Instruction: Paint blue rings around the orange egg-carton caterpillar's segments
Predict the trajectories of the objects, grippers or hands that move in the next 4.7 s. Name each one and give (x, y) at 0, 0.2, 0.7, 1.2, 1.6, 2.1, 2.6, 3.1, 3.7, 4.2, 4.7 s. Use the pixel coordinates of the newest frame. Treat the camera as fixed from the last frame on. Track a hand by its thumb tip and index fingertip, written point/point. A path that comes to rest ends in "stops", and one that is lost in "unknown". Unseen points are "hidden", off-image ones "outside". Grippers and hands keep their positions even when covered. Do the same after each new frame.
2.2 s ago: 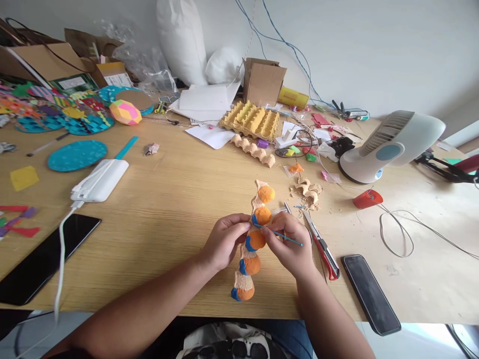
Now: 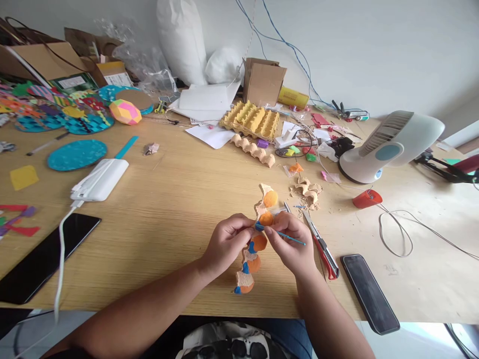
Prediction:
orange egg-carton caterpillar: (257, 242) (257, 243) (254, 241) (252, 241) (252, 242) (252, 242) (250, 246) (247, 247) stops
thin blue paintbrush: (286, 236) (286, 236) (294, 229) (286, 235) (286, 234) (287, 236) (289, 237) (290, 235) (290, 236) (287, 242) (288, 244)
left hand: (255, 227)/(258, 235) (256, 229)/(258, 237) (250, 222)/(254, 221) (248, 219)/(254, 218) (249, 222)/(257, 220) (248, 223)/(256, 220) (251, 224)/(254, 222) stops
right hand: (266, 225)/(273, 237) (266, 225)/(273, 236) (281, 222)/(287, 231) (268, 228)/(276, 236) (266, 228)/(274, 236) (267, 229)/(275, 238) (268, 230)/(277, 239) (271, 229)/(279, 238) (271, 231)/(280, 239) (268, 235)/(276, 244) (268, 235)/(275, 245)

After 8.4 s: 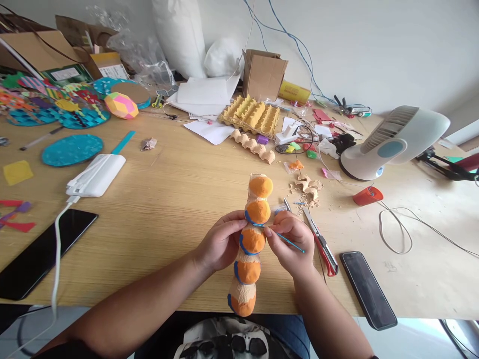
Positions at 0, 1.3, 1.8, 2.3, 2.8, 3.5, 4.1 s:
orange egg-carton caterpillar: (252, 240) (248, 246) (248, 246) (244, 245) stops
right hand: (266, 229)/(273, 240) (272, 232)/(281, 241) (271, 229)/(280, 239) (275, 231)/(283, 238) (274, 229)/(284, 238) (271, 234)/(280, 243) (272, 234)/(281, 243)

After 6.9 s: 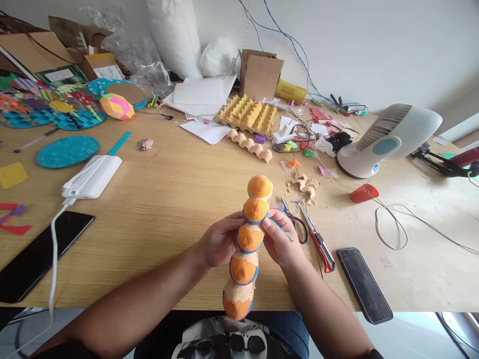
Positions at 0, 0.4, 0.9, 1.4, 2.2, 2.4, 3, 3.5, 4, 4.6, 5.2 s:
orange egg-carton caterpillar: (249, 239) (249, 239) (250, 238) (258, 235) (260, 245) (260, 245) (261, 247) (260, 245) (257, 244) (252, 238) (248, 235)
thin blue paintbrush: (279, 227) (279, 229) (279, 227) (282, 221) (280, 227) (280, 226) (281, 227) (280, 226) (281, 225) (280, 223) (290, 229)
left hand: (248, 220)/(257, 214) (249, 219)/(255, 214) (248, 218)/(257, 215) (246, 218)/(253, 213) (247, 223)/(253, 224) (247, 224)/(254, 223) (246, 223)/(252, 224) (243, 215)/(251, 222) (248, 223)/(248, 225) (244, 210)/(250, 220) (244, 208)/(252, 219)
right hand: (264, 220)/(262, 218) (261, 222)/(260, 218) (262, 222)/(260, 218) (265, 214)/(262, 212) (263, 221)/(261, 218) (265, 221)/(262, 217) (264, 222)/(261, 218) (265, 221)/(262, 217) (263, 220)/(261, 215) (264, 217)/(259, 213) (276, 221)/(275, 221)

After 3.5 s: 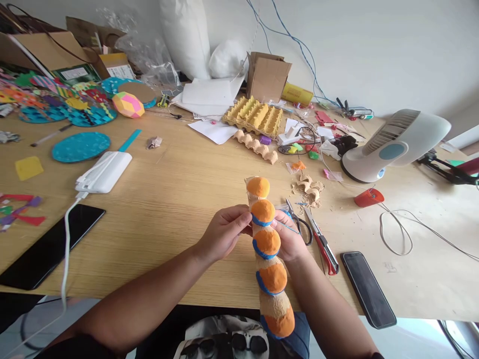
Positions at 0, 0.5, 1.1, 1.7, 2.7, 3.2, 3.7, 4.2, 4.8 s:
orange egg-carton caterpillar: (266, 244) (263, 243) (259, 237) (255, 234) (250, 235) (255, 235) (258, 238) (255, 237) (253, 237)
thin blue paintbrush: (287, 226) (288, 225) (286, 223) (298, 229) (289, 216) (290, 231) (290, 232) (293, 228) (290, 231)
right hand: (272, 221)/(268, 217) (271, 220)/(268, 215) (271, 216)/(266, 213) (284, 221)/(282, 221) (273, 215)/(276, 217) (272, 223)/(272, 227) (271, 221)/(272, 226) (276, 222)/(277, 229) (272, 221)/(272, 227)

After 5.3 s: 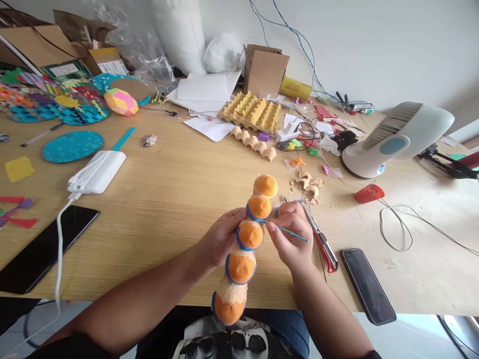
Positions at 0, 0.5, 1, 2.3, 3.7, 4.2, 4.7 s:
right hand: (269, 221)/(272, 230) (271, 219)/(275, 230) (273, 221)/(275, 229) (270, 224)/(277, 233) (271, 224)/(277, 233) (273, 227)/(280, 235) (268, 228)/(273, 238)

